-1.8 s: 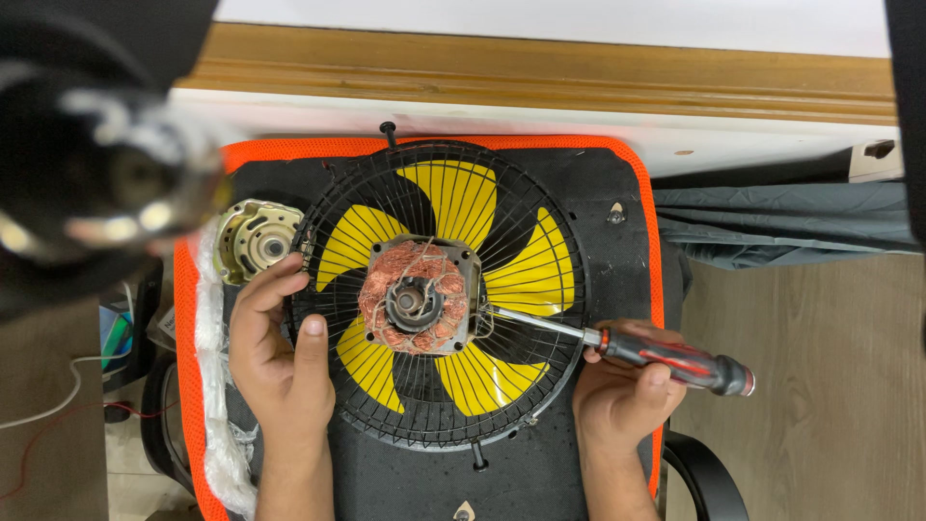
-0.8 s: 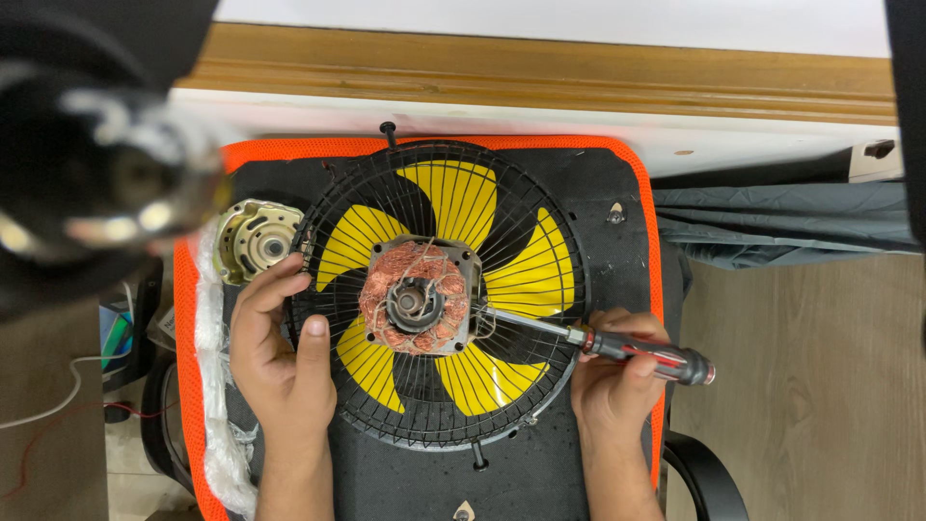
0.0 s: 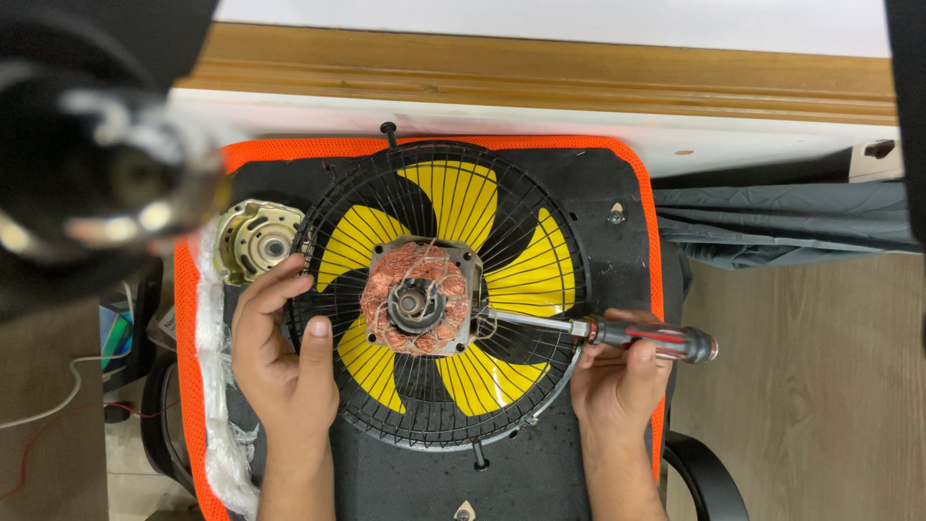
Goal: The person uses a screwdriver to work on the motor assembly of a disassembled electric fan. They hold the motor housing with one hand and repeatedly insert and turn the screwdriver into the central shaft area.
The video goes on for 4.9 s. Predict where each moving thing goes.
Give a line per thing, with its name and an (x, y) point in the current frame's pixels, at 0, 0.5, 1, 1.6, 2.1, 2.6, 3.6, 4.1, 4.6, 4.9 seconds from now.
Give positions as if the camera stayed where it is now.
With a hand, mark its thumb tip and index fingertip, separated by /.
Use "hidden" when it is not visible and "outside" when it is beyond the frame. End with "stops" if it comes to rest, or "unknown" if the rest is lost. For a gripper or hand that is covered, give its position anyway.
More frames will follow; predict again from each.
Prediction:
right hand: (649, 349)/(617, 324) (656, 372)/(639, 297) (655, 376)/(625, 329) (657, 373)/(629, 325) (649, 374)/(616, 352) (645, 379)/(620, 336) (639, 376)/(635, 335) (642, 372)/(630, 338) (651, 371)/(643, 315) (639, 378)/(622, 356)

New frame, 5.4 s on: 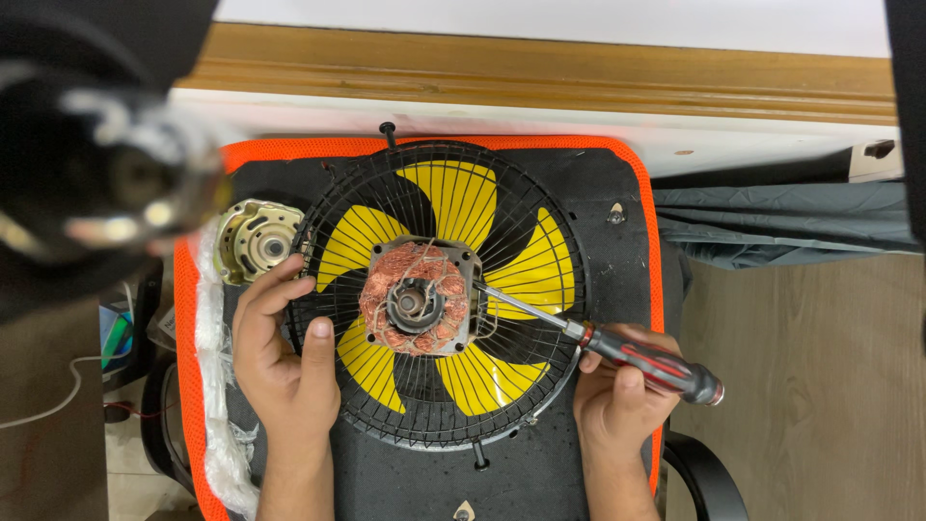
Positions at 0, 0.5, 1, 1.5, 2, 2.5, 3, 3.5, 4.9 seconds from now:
red and black screwdriver: (613, 346) (613, 349) (610, 353) (617, 414) (595, 464) (599, 442) (575, 400) (595, 413) (623, 436)
left hand: (329, 313)/(308, 284) (328, 314)/(307, 284) (328, 313)/(307, 283) (326, 313)/(306, 283) (323, 312)/(304, 283) (368, 336)/(343, 296) (381, 347)/(357, 289) (403, 350)/(365, 286) (407, 352)/(369, 287)
right hand: (631, 377)/(627, 340) (634, 379)/(644, 311) (639, 386)/(626, 345) (635, 459)/(671, 405) (643, 479)/(661, 463) (592, 456)/(652, 420) (523, 389)/(610, 361) (554, 403)/(653, 365) (583, 443)/(736, 451)

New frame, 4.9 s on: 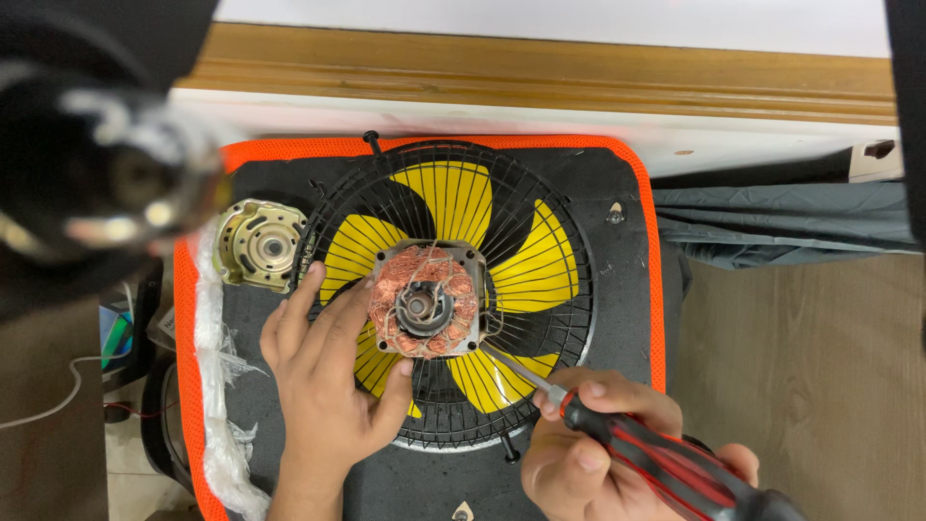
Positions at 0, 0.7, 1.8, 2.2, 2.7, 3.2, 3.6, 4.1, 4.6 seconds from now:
red and black screwdriver: (625, 440) (604, 444) (608, 439) (629, 418) (611, 447) (640, 400) (621, 433) (620, 434) (648, 393)
left hand: (407, 354)/(368, 290) (422, 362)/(379, 316) (392, 361)/(366, 301) (411, 360)/(362, 318) (413, 361)/(365, 328) (397, 362)/(372, 303) (403, 367)/(373, 296) (402, 369)/(374, 297) (418, 371)/(377, 309)
right hand: (585, 447)/(740, 454) (536, 435)/(571, 383) (553, 419)/(664, 390) (571, 407)/(668, 377) (567, 436)/(581, 412) (593, 406)/(658, 357) (553, 419)/(619, 374) (551, 416)/(643, 395) (573, 382)/(654, 350)

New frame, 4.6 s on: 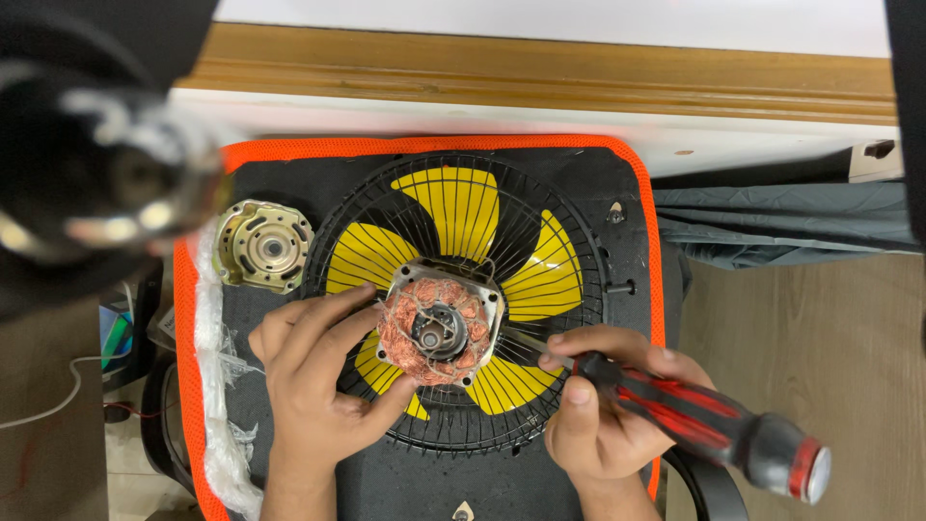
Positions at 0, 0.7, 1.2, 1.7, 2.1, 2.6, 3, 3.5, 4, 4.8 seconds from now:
red and black screwdriver: (651, 398) (602, 454) (613, 450) (657, 449) (663, 414) (654, 433) (668, 429) (668, 424) (638, 447) (657, 435)
left hand: (419, 374)/(378, 312) (418, 373)/(376, 295) (409, 372)/(381, 291) stops
right hand: (575, 386)/(657, 354) (601, 482)/(644, 444) (622, 488)/(665, 434) (703, 507)/(734, 418) (640, 428)/(698, 368) (596, 414)/(653, 389) (618, 426)/(669, 368) (612, 421)/(652, 371) (584, 425)/(641, 398) (592, 417)/(642, 383)

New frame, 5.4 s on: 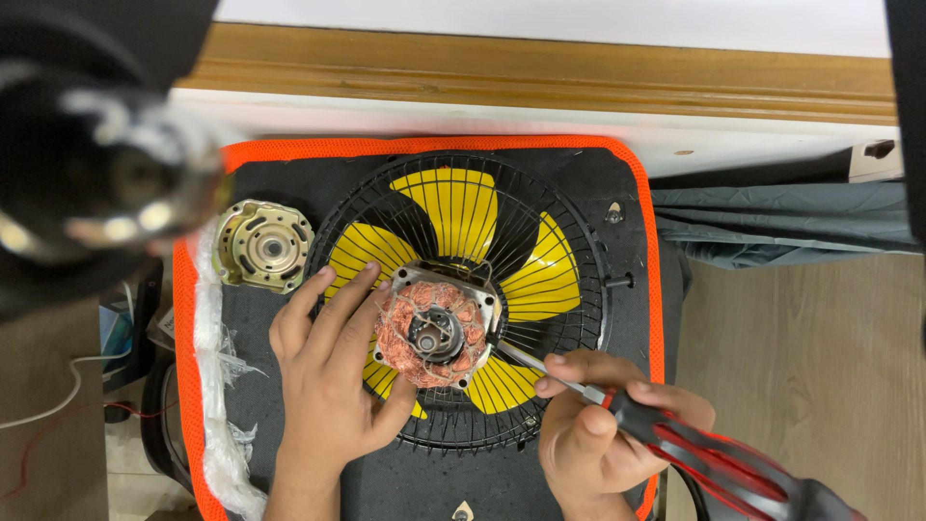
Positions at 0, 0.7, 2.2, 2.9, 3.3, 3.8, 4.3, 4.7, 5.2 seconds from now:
red and black screwdriver: (660, 431) (669, 425) (666, 410) (666, 414) (669, 416) (669, 404) (666, 407) (663, 414) (666, 414)
right hand: (597, 414)/(641, 380) (608, 411)/(644, 372) (634, 420)/(655, 363) (632, 421)/(657, 365) (617, 400)/(646, 373) (628, 398)/(653, 361) (634, 411)/(667, 359) (624, 418)/(661, 369) (617, 402)/(659, 372)

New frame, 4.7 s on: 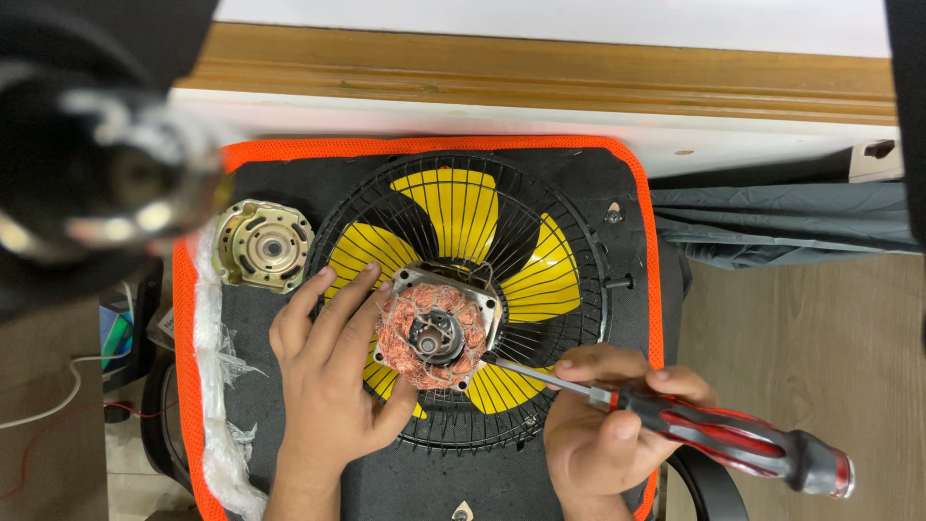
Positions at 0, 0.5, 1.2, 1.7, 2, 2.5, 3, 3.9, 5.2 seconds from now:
red and black screwdriver: (663, 414) (666, 414) (665, 425) (659, 429) (659, 434) (645, 447) (660, 438) (672, 416) (672, 406)
right hand: (623, 418)/(660, 368) (617, 401)/(658, 372) (613, 411)/(663, 383) (649, 440)/(683, 389) (613, 437)/(678, 382) (563, 403)/(635, 394) (586, 407)/(632, 377) (627, 432)/(655, 356) (619, 412)/(657, 361)

